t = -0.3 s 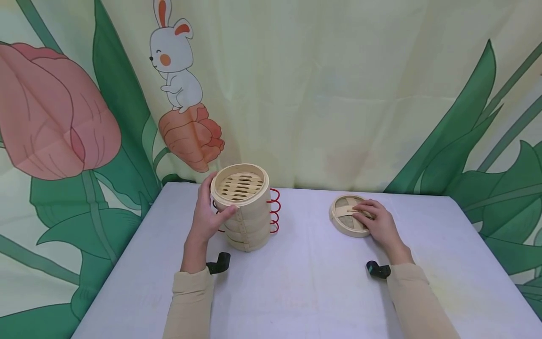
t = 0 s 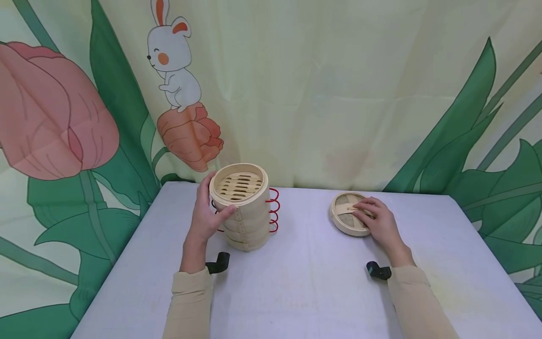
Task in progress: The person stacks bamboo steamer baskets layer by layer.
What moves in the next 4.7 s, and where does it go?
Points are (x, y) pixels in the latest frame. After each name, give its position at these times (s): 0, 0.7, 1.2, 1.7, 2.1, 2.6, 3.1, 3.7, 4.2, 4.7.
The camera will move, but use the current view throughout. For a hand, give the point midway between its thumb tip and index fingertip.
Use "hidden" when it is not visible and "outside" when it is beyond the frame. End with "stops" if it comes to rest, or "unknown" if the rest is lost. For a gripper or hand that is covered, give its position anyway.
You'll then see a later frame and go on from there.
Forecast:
round bamboo steamer lid: (351, 212) (350, 204) (350, 197) (345, 191) (341, 186) (334, 179) (322, 173) (301, 167) (287, 162) (268, 161)
right hand: (358, 211) (357, 205) (356, 199) (352, 193) (348, 187) (343, 179) (331, 172) (308, 165) (293, 159) (273, 157)

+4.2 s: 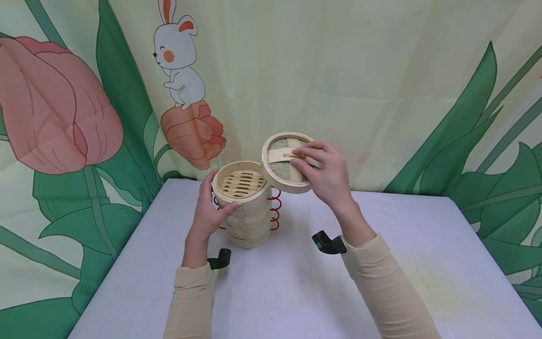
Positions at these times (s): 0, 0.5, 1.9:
round bamboo steamer lid: (290, 160) (271, 159) (236, 173)
right hand: (296, 158) (276, 156) (239, 168)

